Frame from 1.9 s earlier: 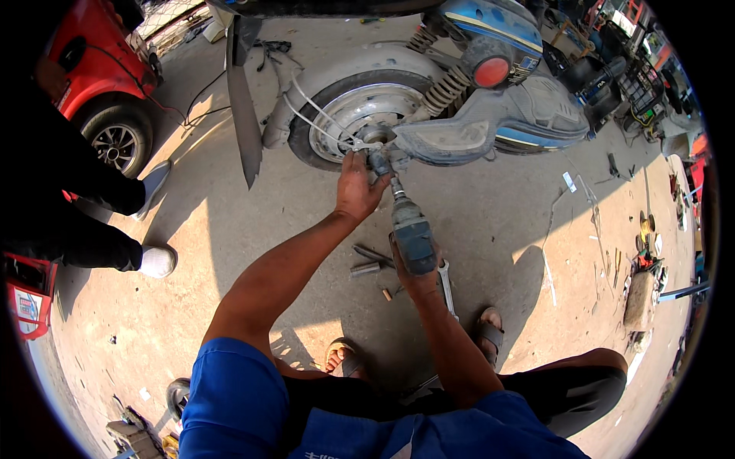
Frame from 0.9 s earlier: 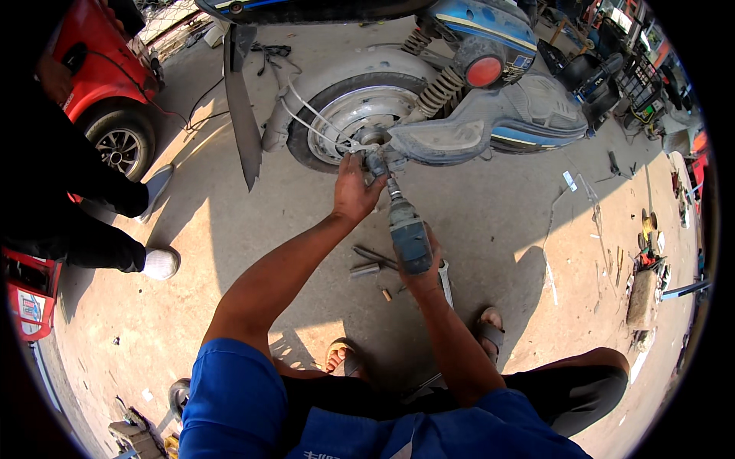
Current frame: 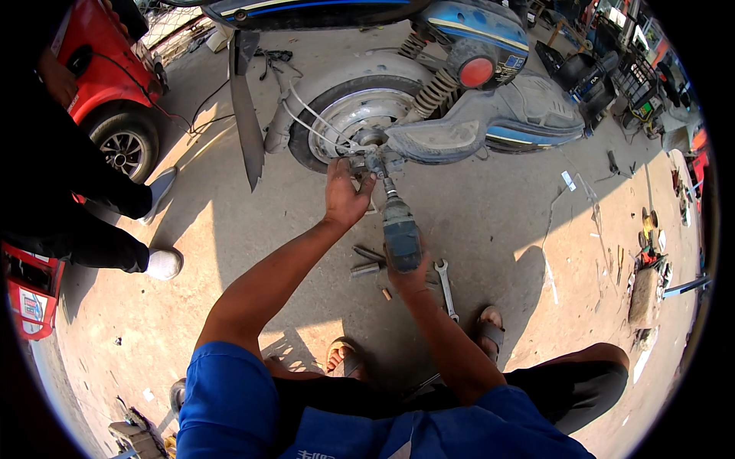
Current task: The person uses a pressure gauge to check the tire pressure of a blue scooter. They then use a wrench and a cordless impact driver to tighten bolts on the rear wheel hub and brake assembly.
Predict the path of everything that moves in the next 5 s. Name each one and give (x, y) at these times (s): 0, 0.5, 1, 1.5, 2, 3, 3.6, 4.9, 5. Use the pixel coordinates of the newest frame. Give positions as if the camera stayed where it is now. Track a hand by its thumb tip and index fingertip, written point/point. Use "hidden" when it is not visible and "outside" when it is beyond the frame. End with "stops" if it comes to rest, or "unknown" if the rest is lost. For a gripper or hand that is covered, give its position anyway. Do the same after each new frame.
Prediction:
cordless impact driver: (401, 233) (406, 231) (406, 232) (399, 236) (400, 241) (476, 241) (494, 238) (469, 251) (469, 250)
small chrome socket with screwdriver bit: (388, 182) (389, 191) (389, 187) (387, 188) (387, 190) (420, 222) (373, 233) (370, 234) (371, 239)
left hand: (372, 175)/(357, 166) (390, 172)/(392, 188) (389, 171)/(391, 180) (387, 172)/(388, 177) (386, 175)/(387, 180) (423, 210)/(419, 221) (378, 230)/(375, 236) (366, 246)/(362, 247) (365, 249)/(360, 250)
right hand: (387, 243)/(397, 228) (395, 241)/(402, 228) (393, 242)/(401, 229) (395, 241)/(400, 226) (388, 246)/(394, 233) (476, 250)/(481, 238) (491, 257)/(499, 247) (467, 259)/(480, 248) (465, 261)/(480, 249)

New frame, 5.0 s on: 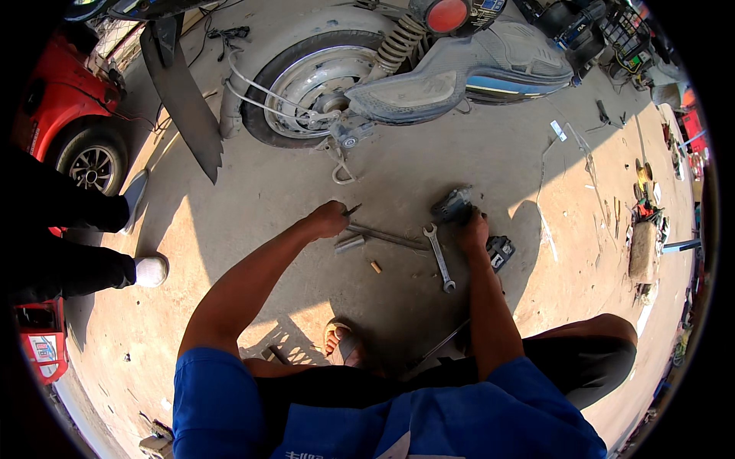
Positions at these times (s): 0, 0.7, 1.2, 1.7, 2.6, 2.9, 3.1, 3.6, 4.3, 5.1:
small chrome socket with screwdriver bit: (350, 211) (350, 209) (350, 203) (364, 205) (369, 206) (376, 208) (377, 212) (405, 250) stops
left hand: (346, 222)/(341, 223) (344, 218)/(340, 223) (347, 213)/(344, 219) (360, 214)/(358, 218) (365, 217)/(361, 222) (369, 219)/(366, 218) (369, 225)/(368, 228) (393, 200)/(390, 184) (438, 118)/(429, 96) (436, 121)/(424, 96)
right hand: (455, 221)/(469, 207) (471, 107)/(459, 106) (441, 103)/(437, 94) (456, 96)/(452, 87) (451, 77)/(446, 69) (446, 72)/(441, 64) (452, 81)/(448, 72) (463, 91)/(449, 82) (425, 115)/(437, 96) (437, 99)/(442, 85)

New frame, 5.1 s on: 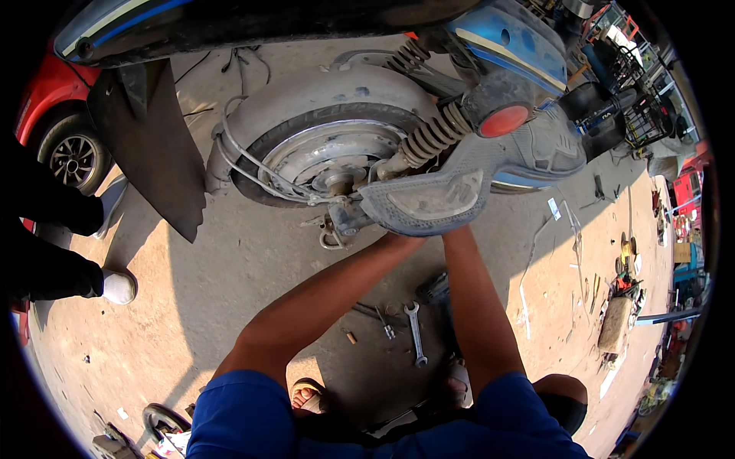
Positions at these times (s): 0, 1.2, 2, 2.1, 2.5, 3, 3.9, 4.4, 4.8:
cordless impact driver: (435, 289) (435, 289) (435, 289) (435, 289) (441, 288) (440, 286) (439, 286) (435, 290) (483, 327)
small chrome socket with screwdriver bit: (387, 327) (387, 327) (387, 327) (387, 327) (387, 327) (387, 327) (380, 342) (376, 350) (293, 393)
large deep steel socket: (327, 314) (327, 314) (327, 314) (327, 314) (332, 313) (380, 312) hidden hidden hidden
left hand: (442, 205)/(434, 175) (430, 190)/(446, 178) (345, 297)/(337, 283) (331, 310)/(326, 294) (318, 315)/(319, 302) (379, 319)/(370, 315) (383, 329)/(375, 320) (379, 338)/(371, 337) (288, 389)/(286, 391)
right hand: (447, 177)/(453, 159) (467, 173)/(460, 164) (447, 239)/(455, 246) (448, 260)/(460, 268) (439, 313)/(460, 290) (435, 309)/(457, 289) (433, 314)/(443, 300) (433, 313)/(442, 297) (488, 342)/(492, 320)

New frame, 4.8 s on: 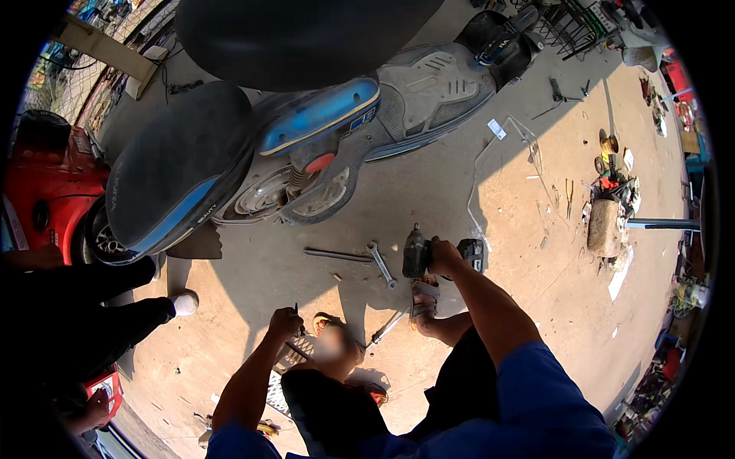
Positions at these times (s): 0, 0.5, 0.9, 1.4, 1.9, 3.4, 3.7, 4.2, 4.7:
cordless impact driver: (420, 255) (518, 345) (550, 371) hidden hidden hidden hidden hidden hidden
small chrome socket with screwdriver bit: (299, 321) (354, 328) (534, 323) hidden hidden hidden hidden hidden hidden
left hand: (300, 321)/(299, 322) (283, 417)/(281, 414) (535, 343)/(527, 332) unknown
right hand: (433, 265)/(435, 246) (518, 369)/(525, 352) (542, 396)/(542, 385) (604, 291)/(599, 285) (640, 196)/(634, 192) outside outside outside outside

